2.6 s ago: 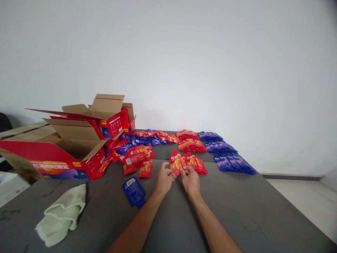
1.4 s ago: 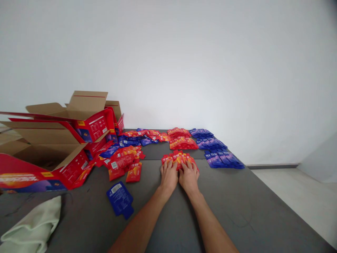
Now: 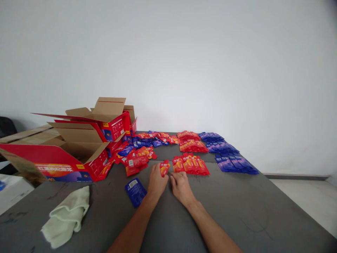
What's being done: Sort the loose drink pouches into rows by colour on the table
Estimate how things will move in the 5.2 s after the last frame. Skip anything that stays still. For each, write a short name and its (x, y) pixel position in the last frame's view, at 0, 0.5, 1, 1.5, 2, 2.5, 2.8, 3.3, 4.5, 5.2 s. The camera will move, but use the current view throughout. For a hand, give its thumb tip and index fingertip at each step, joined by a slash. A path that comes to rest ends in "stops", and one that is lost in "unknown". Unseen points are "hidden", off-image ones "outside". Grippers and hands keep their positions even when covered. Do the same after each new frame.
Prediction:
red drink pouch: (164, 168) (174, 168) (174, 171) (174, 185) (168, 185) (175, 172) (175, 165) (185, 162) hidden hidden
red drink pouch: (137, 162) (137, 162) (137, 162) (137, 162) (137, 162) (137, 162) (137, 162) (137, 162) (137, 162) (151, 168)
left hand: (164, 175)/(164, 165) (175, 179)/(169, 165) (175, 182)/(176, 177) (174, 177)/(174, 176) (166, 168)/(164, 174) (175, 179)/(169, 170) (175, 174)/(174, 165) (183, 170)/(183, 163) (158, 173)/(155, 163) (151, 171)/(154, 168)
right hand: (173, 177)/(169, 175) (179, 169)/(178, 173) (178, 170)/(180, 177) (175, 172)/(176, 178) (169, 177)/(171, 182) (177, 170)/(180, 170) (180, 172)/(179, 166) (190, 169)/(187, 164) (170, 177)/(166, 169) (169, 177)/(166, 169)

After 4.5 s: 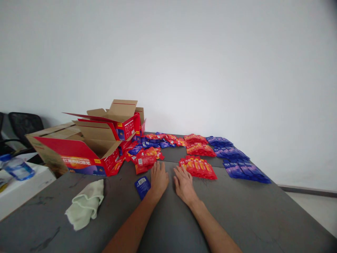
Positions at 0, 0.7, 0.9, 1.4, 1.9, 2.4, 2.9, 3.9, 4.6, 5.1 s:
red drink pouch: (146, 162) (159, 167) (167, 167) (179, 185) (181, 185) (184, 176) (200, 162) (200, 164) hidden hidden
left hand: (165, 173)/(163, 163) (159, 170)/(162, 168) (165, 171)/(167, 170) (182, 191)/(183, 187) (181, 197)/(183, 191) (181, 185)/(180, 174) unknown
right hand: (178, 178)/(174, 170) (177, 178)/(174, 170) (178, 176)/(178, 168) (186, 168)/(187, 178) (189, 168)/(190, 178) (189, 168)/(191, 165) (205, 172)/(203, 163) (203, 174)/(203, 164) (161, 176)/(156, 169) (148, 172)/(145, 170)

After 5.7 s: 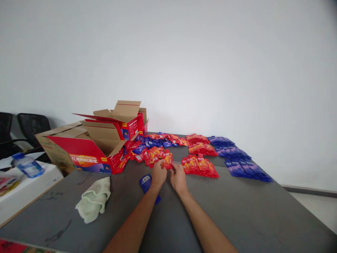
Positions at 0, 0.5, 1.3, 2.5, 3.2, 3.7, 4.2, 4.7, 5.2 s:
red drink pouch: (167, 162) (191, 161) (201, 165) hidden hidden hidden hidden hidden hidden
row of red drink pouches: (200, 167) (200, 167) (199, 167) (209, 164) stops
blue drink pouch: (147, 186) (147, 186) (147, 186) (147, 186) (147, 186) (147, 186) (147, 186) (154, 194) (178, 182)
left hand: (163, 168)/(164, 161) (187, 166)/(190, 160) (201, 177)/(198, 161) (213, 172)/(213, 161) (203, 172)/(203, 161) (173, 169)/(173, 159) (161, 169)/(159, 163) (158, 177)/(155, 174) (172, 172)/(172, 171)
right hand: (172, 170)/(170, 163) (197, 168)/(191, 164) (205, 175)/(206, 163) (219, 174)/(218, 163) (210, 171)/(210, 159) (185, 172)/(183, 161) (176, 175)/(175, 164) (177, 178)/(175, 170) (184, 176)/(181, 172)

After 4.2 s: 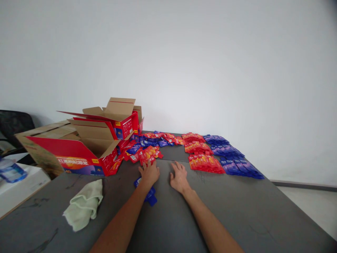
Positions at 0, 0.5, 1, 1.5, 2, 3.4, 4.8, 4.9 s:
blue drink pouch: (145, 190) (149, 196) (174, 182) (176, 175) (180, 170) (173, 176) (175, 182) (175, 182)
left hand: (157, 169)/(155, 163) (154, 178)/(151, 175) (168, 172)/(169, 171) (174, 173)/(174, 174) (175, 172)/(178, 172) (171, 174)/(169, 178) (162, 155)/(161, 151) (159, 153)/(159, 149)
right hand: (173, 175)/(172, 164) (174, 179)/(172, 170) (180, 177)/(177, 172) (182, 175)/(177, 171) (185, 167)/(183, 165) (176, 180)/(173, 177) (165, 160)/(162, 157) (163, 156)/(160, 153)

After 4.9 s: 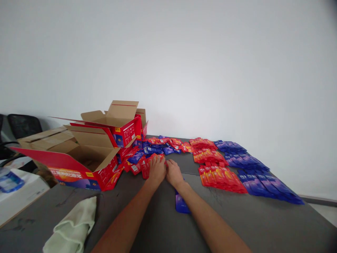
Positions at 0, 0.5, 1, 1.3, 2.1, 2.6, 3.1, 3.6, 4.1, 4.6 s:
blue drink pouch: hidden hidden (168, 148) (166, 149) (169, 166) (169, 174) stops
blue drink pouch: hidden hidden hidden (156, 153) (156, 171) (155, 179) stops
left hand: (164, 164)/(165, 159) (161, 153)/(158, 142) (158, 148)/(159, 148) (159, 149)/(160, 150) (162, 167)/(157, 165) (157, 154)/(156, 147) (161, 152)/(160, 147) (160, 151)/(160, 150) (161, 154)/(159, 154) (162, 183)/(160, 181)
right hand: (169, 169)/(165, 164) (165, 154)/(166, 147) (166, 153)/(165, 149) (170, 153)/(167, 149) (166, 171)/(164, 169) unknown

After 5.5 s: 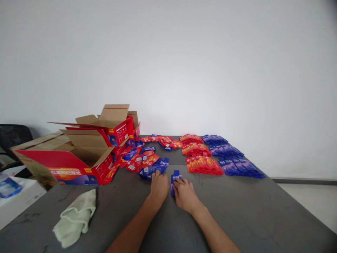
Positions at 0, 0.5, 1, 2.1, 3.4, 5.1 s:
blue drink pouch: (175, 183) (176, 184) (176, 183) (178, 184) (183, 181) (180, 184)
blue drink pouch: (162, 167) (162, 167) (163, 166) (167, 178) (176, 184) (175, 184)
blue drink pouch: (149, 172) (145, 177) (138, 185) (138, 185) (138, 185) (163, 182)
left hand: (166, 180)/(167, 180) (164, 177)/(164, 176) (160, 174)/(160, 168) (165, 178)/(165, 176) (160, 188)/(167, 182) (167, 179)/(163, 171)
right hand: (175, 187)/(172, 185) (174, 186)/(172, 185) (174, 186)/(172, 184) (176, 196)/(176, 177) (181, 199)/(175, 182) (176, 176)/(176, 175)

